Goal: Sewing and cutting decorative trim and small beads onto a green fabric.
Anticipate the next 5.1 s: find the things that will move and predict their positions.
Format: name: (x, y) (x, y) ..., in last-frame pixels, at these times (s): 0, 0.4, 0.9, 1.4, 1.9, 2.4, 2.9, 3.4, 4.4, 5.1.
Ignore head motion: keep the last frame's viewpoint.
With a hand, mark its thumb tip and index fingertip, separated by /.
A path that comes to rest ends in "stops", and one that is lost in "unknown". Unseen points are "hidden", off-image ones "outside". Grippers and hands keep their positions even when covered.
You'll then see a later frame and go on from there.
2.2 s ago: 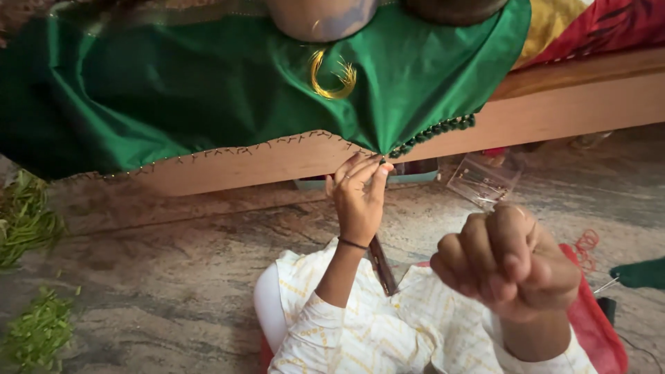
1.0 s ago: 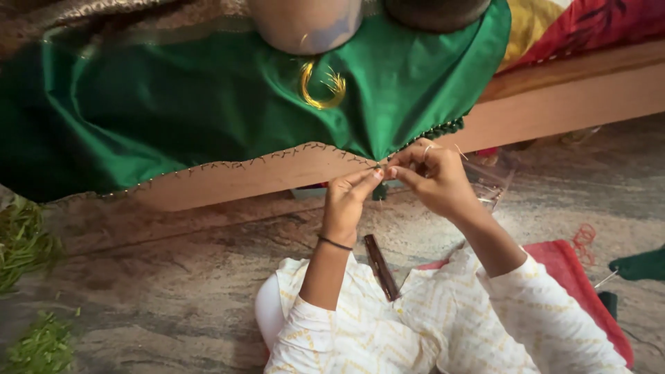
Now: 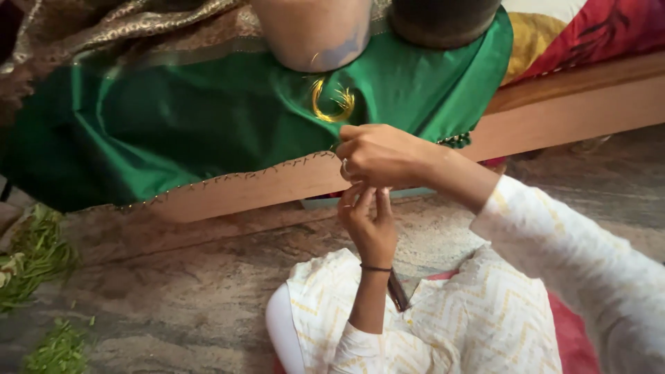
left hand: (384, 189)/(380, 183) (381, 189)/(383, 187) (382, 189)/(383, 186) (381, 189)/(378, 183) (382, 192)/(384, 189) (387, 189)/(383, 185) (381, 191)/(383, 188) (384, 184)/(385, 187) (386, 191)/(396, 192) (386, 192)/(396, 192)
right hand: (361, 182)/(364, 176) (388, 183)/(381, 177) (411, 191)/(399, 182) (385, 180)/(372, 171) (409, 196)/(404, 188) (373, 174)/(374, 167) (401, 194)/(394, 185) (422, 181)/(415, 172) (418, 197)/(409, 194) (426, 190)/(423, 185)

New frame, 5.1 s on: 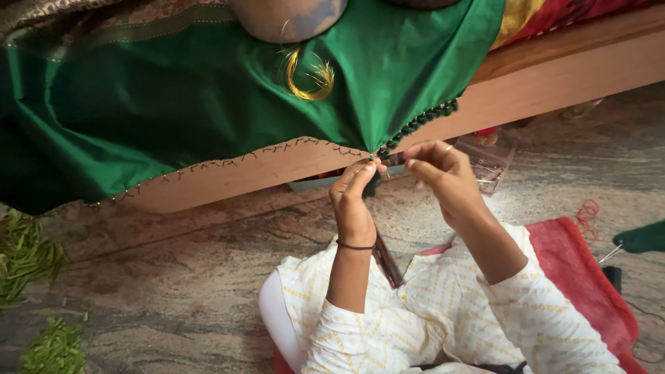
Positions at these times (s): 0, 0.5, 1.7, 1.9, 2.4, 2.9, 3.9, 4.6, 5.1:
dark green thread bundle with needle: (371, 187) (369, 185) (377, 181) (381, 179) hidden hidden hidden (383, 171) (377, 173)
left hand: (368, 169)/(379, 168) (364, 167)/(374, 171) (371, 166)/(371, 170) (374, 168)/(374, 167) (367, 169)/(366, 153) (369, 164)/(376, 160) (379, 165)/(379, 161) (371, 167)/(372, 168) (365, 160)/(365, 161)
right hand: (410, 163)/(407, 158) (395, 174)/(395, 173) (384, 160)/(380, 160) (385, 159)/(380, 159) (384, 153)/(379, 155) (381, 167)/(386, 163) (390, 161)/(394, 157) (378, 178)/(387, 160) (392, 168)/(394, 169)

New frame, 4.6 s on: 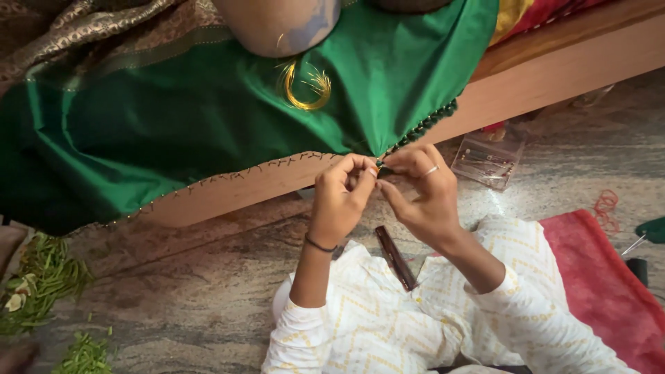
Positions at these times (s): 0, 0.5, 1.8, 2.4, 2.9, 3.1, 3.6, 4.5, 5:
green satin fabric with beaded edge: (244, 109) (243, 112) (231, 105) (236, 108) (235, 117) (235, 118) (236, 107) (238, 111) (233, 103)
black-handled scissors: hidden hidden hidden hidden hidden hidden outside outside (455, 242)
dark green thread bundle with needle: (384, 172) (378, 175) hidden (384, 175) (387, 185) (384, 183) (368, 169) (361, 162) (357, 159)
left hand: (372, 168)/(373, 169) (366, 162)/(366, 163) (370, 165)/(364, 163) (359, 165)/(358, 168) (368, 159)/(374, 180) (374, 157)/(372, 167) (364, 170)/(350, 153) (372, 139)/(358, 145) (344, 164)/(352, 164)
right hand: (380, 180)/(388, 161) (394, 169)/(395, 170) (382, 160)/(380, 154) (401, 163)/(402, 158) (395, 147)/(391, 151) (390, 149)/(389, 150) (441, 277)/(445, 277) outside (477, 275)/(488, 284)

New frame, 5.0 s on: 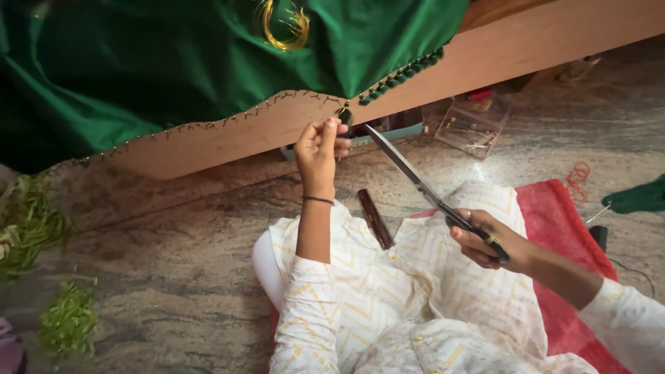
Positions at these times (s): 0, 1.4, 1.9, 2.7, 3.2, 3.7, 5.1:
green satin fabric with beaded edge: (220, 52) (217, 68) (216, 61) (208, 59) (207, 55) (208, 58) (228, 69)
black-handled scissors: (434, 199) (425, 188) (433, 154) (425, 125) (424, 122) (425, 123) (442, 299)
dark green thread bundle with needle: (344, 117) (350, 119) (346, 143) (345, 145) (346, 142) (352, 140) (378, 162)
left hand: (331, 121)/(338, 123) (344, 105)/(343, 101) (341, 123)/(355, 126) (338, 129)/(350, 131) (341, 126)/(350, 129) (342, 125)/(349, 127) (365, 152)/(374, 150)
right hand: (453, 230)/(463, 240) (443, 216)/(450, 228) (448, 195)/(474, 184) (447, 167)/(457, 132) (447, 168)/(468, 134) (449, 166)/(467, 138) (387, 188)/(392, 179)

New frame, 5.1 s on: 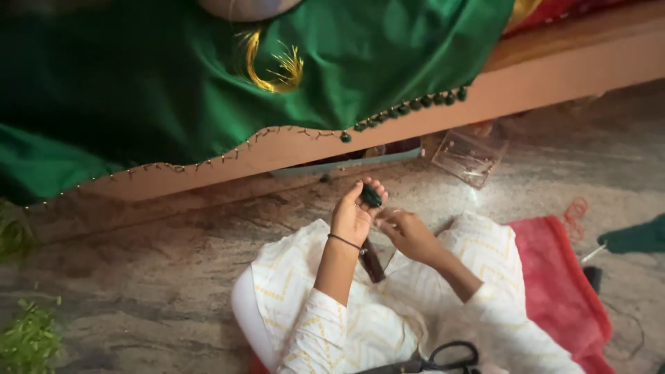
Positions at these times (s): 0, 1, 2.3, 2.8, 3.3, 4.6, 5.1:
dark green thread bundle with needle: (371, 196) (417, 240) (418, 249) stops
left hand: (358, 184)/(367, 182) (342, 143)/(350, 138) (359, 145)/(361, 138) (355, 141)/(356, 134) (349, 163)/(347, 131) (371, 139)/(367, 120) (344, 143)/(352, 131)
right hand: (379, 228)/(385, 217) (424, 253)/(429, 256) (433, 259)/(430, 257) (433, 262)/(429, 257) (430, 262)/(427, 257) (429, 269)/(429, 258) (430, 271)/(428, 257)

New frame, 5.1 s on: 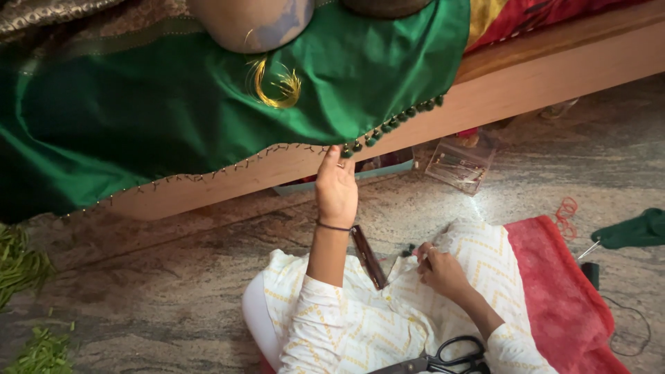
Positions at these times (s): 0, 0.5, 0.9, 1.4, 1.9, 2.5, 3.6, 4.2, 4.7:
green satin fabric with beaded edge: (216, 108) (218, 104) (223, 112) (227, 105) (232, 99) (222, 85) (222, 95) (226, 94) (229, 109)
dark green thread bundle with needle: (409, 251) (404, 254) (410, 254) (403, 250) (402, 247) (359, 179) hidden (350, 181) hidden
left hand: (332, 152)/(339, 142) (325, 155)/(331, 144) (342, 145)/(341, 142) (343, 149)/(340, 146) (343, 141)/(346, 136) (336, 150)/(338, 148) (335, 161)/(334, 158) (340, 159)/(340, 160) (350, 163)/(345, 145)
right hand: (424, 272)/(422, 259) (417, 267)/(417, 264) (426, 262)/(425, 260) (418, 256)/(417, 258) (411, 260)/(413, 262) (354, 158)/(350, 150) (348, 150)/(345, 147) (346, 156)/(346, 156) (357, 153)/(356, 151)

